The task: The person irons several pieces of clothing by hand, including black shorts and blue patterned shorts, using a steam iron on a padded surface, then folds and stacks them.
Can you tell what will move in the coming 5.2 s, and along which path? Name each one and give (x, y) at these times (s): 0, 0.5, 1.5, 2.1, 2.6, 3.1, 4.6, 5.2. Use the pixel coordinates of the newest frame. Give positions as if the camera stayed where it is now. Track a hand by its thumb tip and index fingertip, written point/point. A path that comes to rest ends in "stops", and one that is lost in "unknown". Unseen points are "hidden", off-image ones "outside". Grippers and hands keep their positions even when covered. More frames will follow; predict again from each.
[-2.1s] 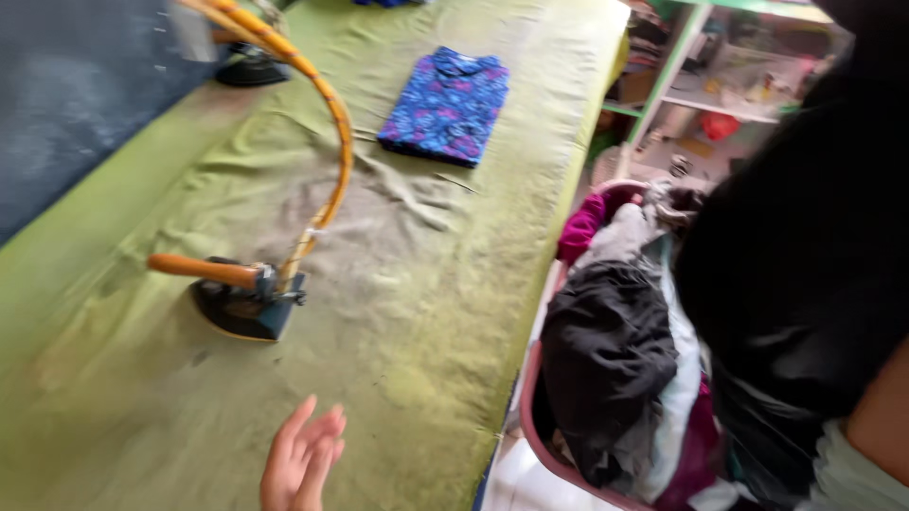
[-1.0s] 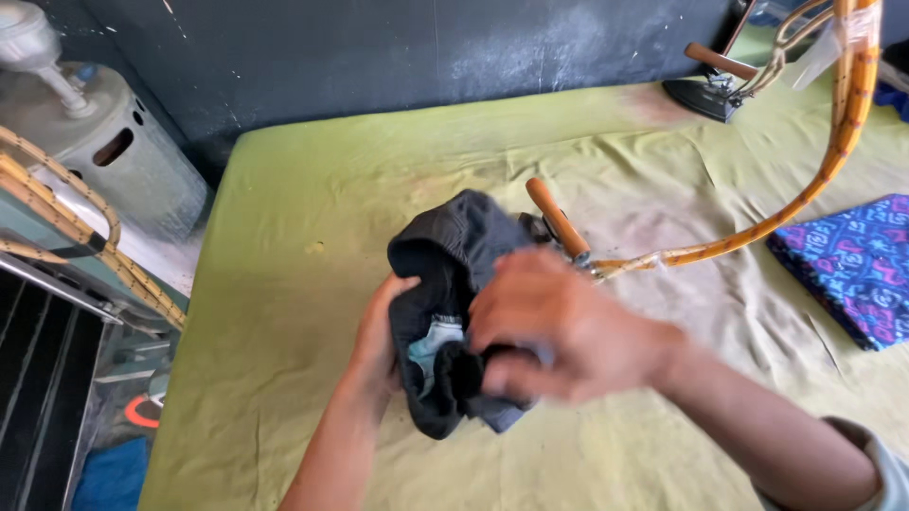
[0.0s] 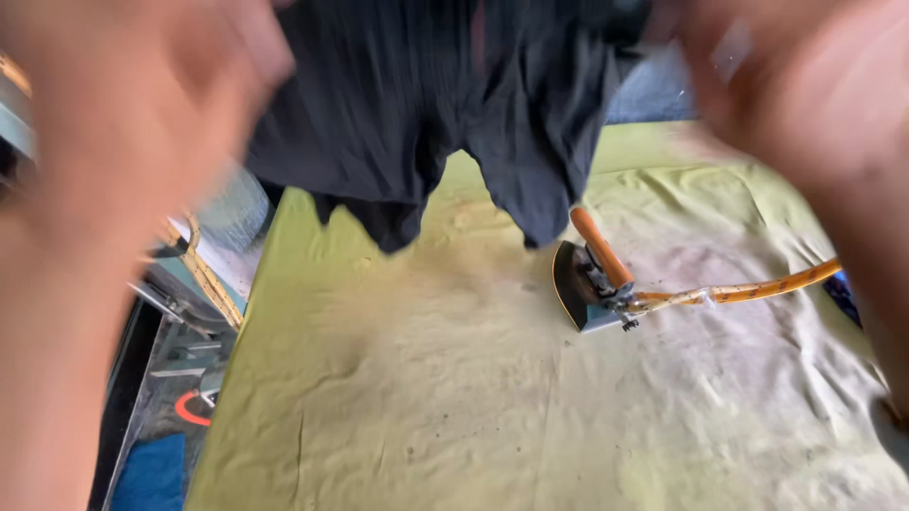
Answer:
black shorts: (440, 99) (563, 363) (543, 358) (509, 214) (647, 233) (444, 345) (443, 375) (451, 372)
left hand: (316, 141)/(341, 93) (450, 315)/(461, 292) (535, 234)/(502, 171) (394, 168)/(397, 99) (555, 226)/(510, 179) (324, 409)/(303, 408) (300, 331)/(281, 325) (312, 341)/(288, 335)
right hand: (688, 93)/(689, 112) (604, 244)/(601, 263) (571, 237)/(561, 233) (686, 169)/(703, 149) unknown

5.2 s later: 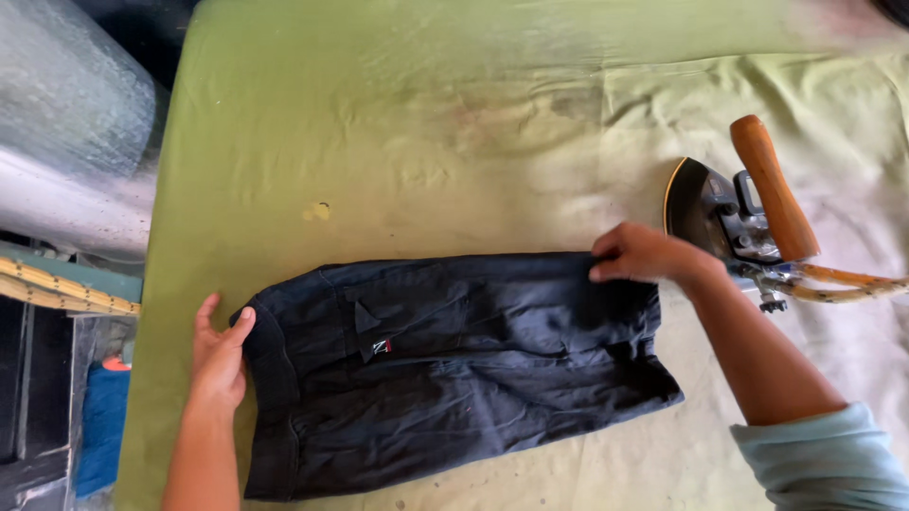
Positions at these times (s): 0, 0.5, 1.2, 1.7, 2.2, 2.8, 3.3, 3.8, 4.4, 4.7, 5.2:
black shorts: (447, 366) (440, 368) (448, 360) (427, 377) (435, 370) (433, 341) (429, 329) (441, 342) (433, 359) (443, 360) (436, 288)
steam iron with wooden handle: (730, 220) (730, 220) (669, 257) (447, 307) (430, 309) (530, 385) (432, 427) (471, 447) (633, 312) (711, 260) (722, 269)
left hand: (251, 316)/(215, 303) (249, 312)/(212, 301) (269, 325)/(211, 299) (258, 311)/(207, 296) (271, 334)/(195, 317) (281, 479)/(276, 478) (284, 477)/(277, 479) (280, 475)/(277, 478) (256, 462)/(259, 455) (264, 340)/(241, 328) (178, 331)/(131, 258)
right hand: (588, 286)/(591, 269) (573, 315)/(567, 274) (696, 239)/(702, 218) (476, 316)/(476, 296) (446, 289)/(448, 262) (582, 395)/(579, 367) (464, 426)/(457, 399) (519, 456)/(500, 428) (655, 289)/(658, 267) (730, 228)/(758, 186) (679, 240)/(684, 228)

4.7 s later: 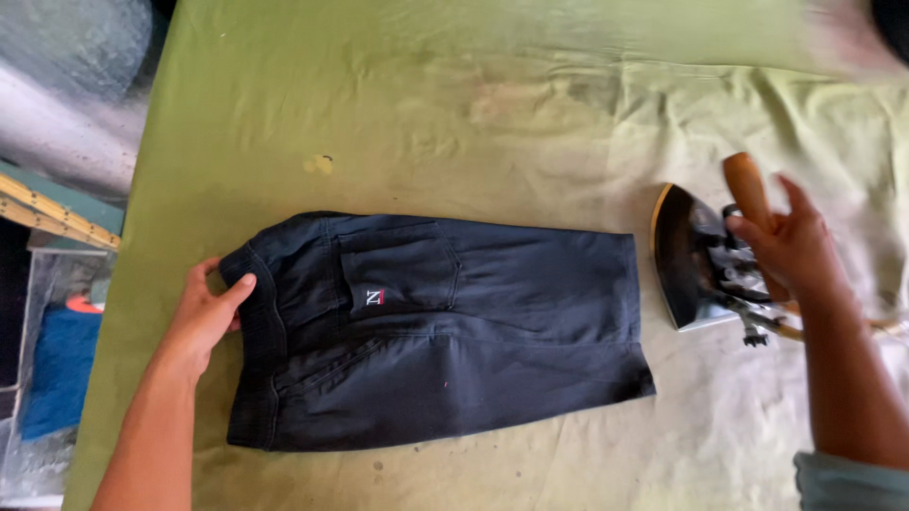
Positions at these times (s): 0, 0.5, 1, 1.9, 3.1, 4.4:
black shorts: (433, 329) (437, 255) (452, 286) (433, 280) (436, 274) (422, 294)
steam iron with wooden handle: (713, 253) (729, 258) (729, 258) (504, 369) (339, 388) (607, 248)
left hand: (253, 289)/(229, 274) (170, 263)/(125, 179) (191, 381)/(234, 341) (279, 273)/(272, 281) (224, 356)/(232, 348) (228, 356)/(233, 356)
right hand: (731, 226)/(762, 188) (682, 232)/(688, 221) (711, 331)/(693, 315) (559, 380)/(545, 337) (398, 392)/(384, 370) (638, 250)/(641, 231)

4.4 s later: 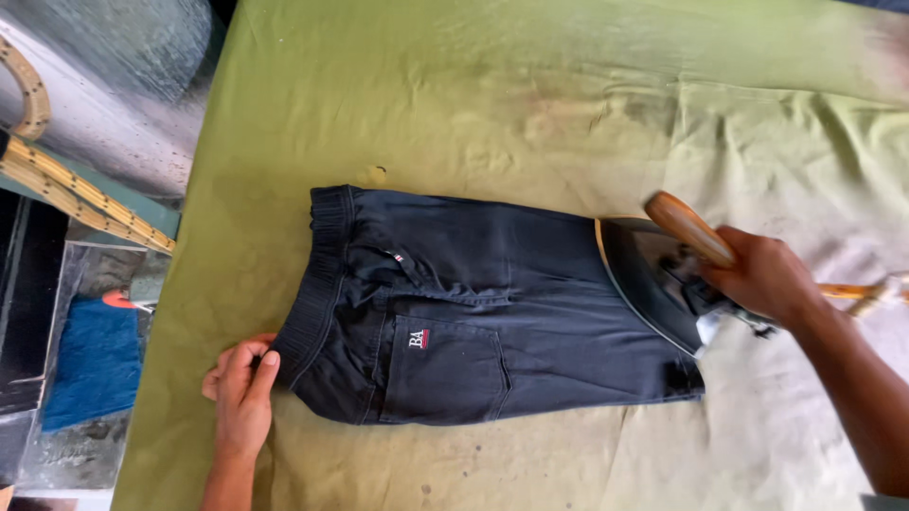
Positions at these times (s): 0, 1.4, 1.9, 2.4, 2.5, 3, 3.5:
black shorts: (469, 309) (478, 317) (477, 312) (542, 327) (605, 412) (806, 446) (637, 436)
steam iron with wooden handle: (668, 277) (701, 243) (714, 195) stops
right hand: (701, 281)/(704, 261) (721, 234)/(736, 233) (486, 233)/(495, 208) (759, 268)/(768, 240) outside/(885, 340) outside outside

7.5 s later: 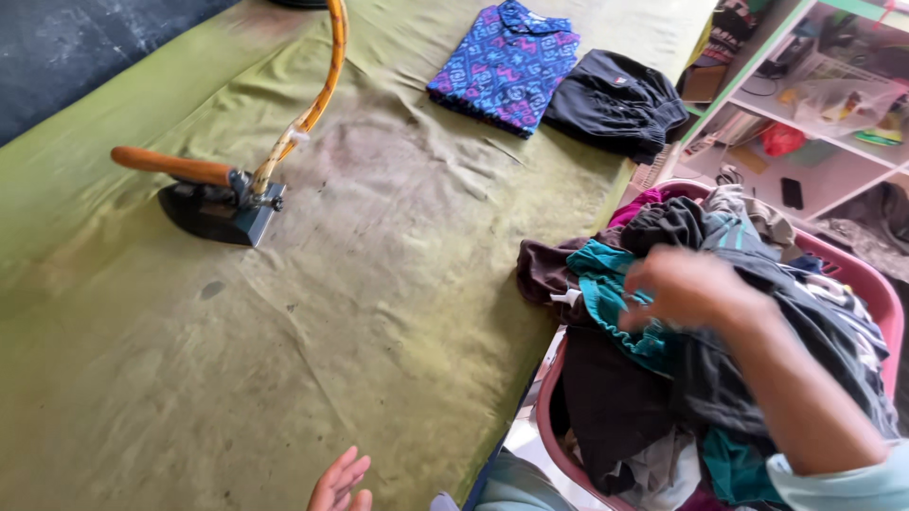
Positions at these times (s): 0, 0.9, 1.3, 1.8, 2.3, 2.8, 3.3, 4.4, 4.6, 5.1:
teal patterned shorts: (618, 298) outside (256, 362) (251, 320) (78, 471) (49, 450) outside outside outside outside
left hand: (368, 504)/(357, 459) outside outside outside outside outside outside outside outside outside
right hand: (635, 330)/(639, 299) (271, 408)/(277, 381) (36, 283)/(86, 277) (187, 177)/(213, 167) (211, 257)/(238, 236) (5, 374)/(55, 323) (127, 307)/(161, 309) outside (107, 454)/(144, 407) (49, 183)/outside

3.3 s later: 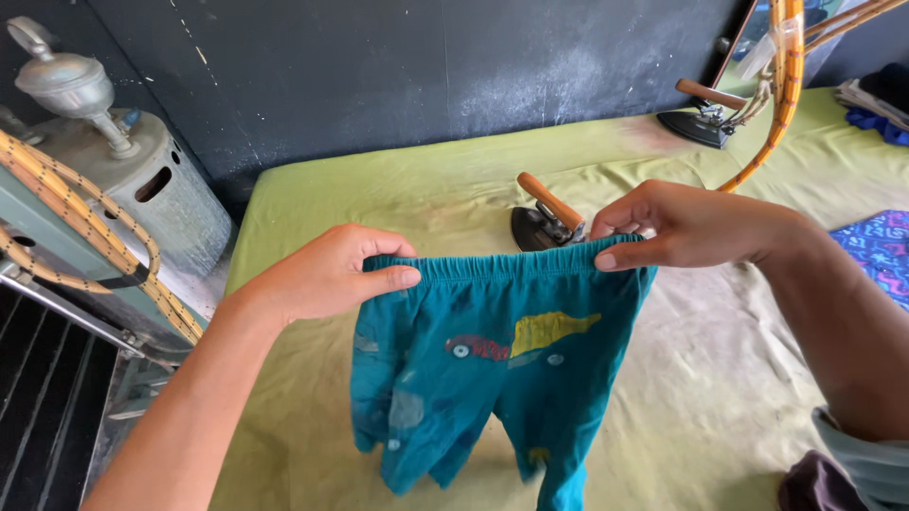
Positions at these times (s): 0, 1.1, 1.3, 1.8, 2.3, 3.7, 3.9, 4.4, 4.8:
teal patterned shorts: (490, 362) (471, 358) (455, 346) (440, 237) (491, 289) (454, 333) stops
left hand: (418, 281)/(418, 291) (475, 284)/(459, 254) (414, 264)/(411, 256) (325, 203)/(318, 187) (423, 246)/(427, 237) (362, 379)/(356, 386) (354, 379)/(348, 387) (347, 391)/(342, 394) (402, 360)/(387, 337)
right hand: (598, 272)/(598, 283) (469, 265)/(487, 249) (519, 335)/(528, 326) (585, 188)/(582, 148) (618, 203)/(614, 170) (549, 385)/(540, 377) (558, 383)/(550, 382) (563, 381)/(562, 389) (510, 362)/(506, 332)

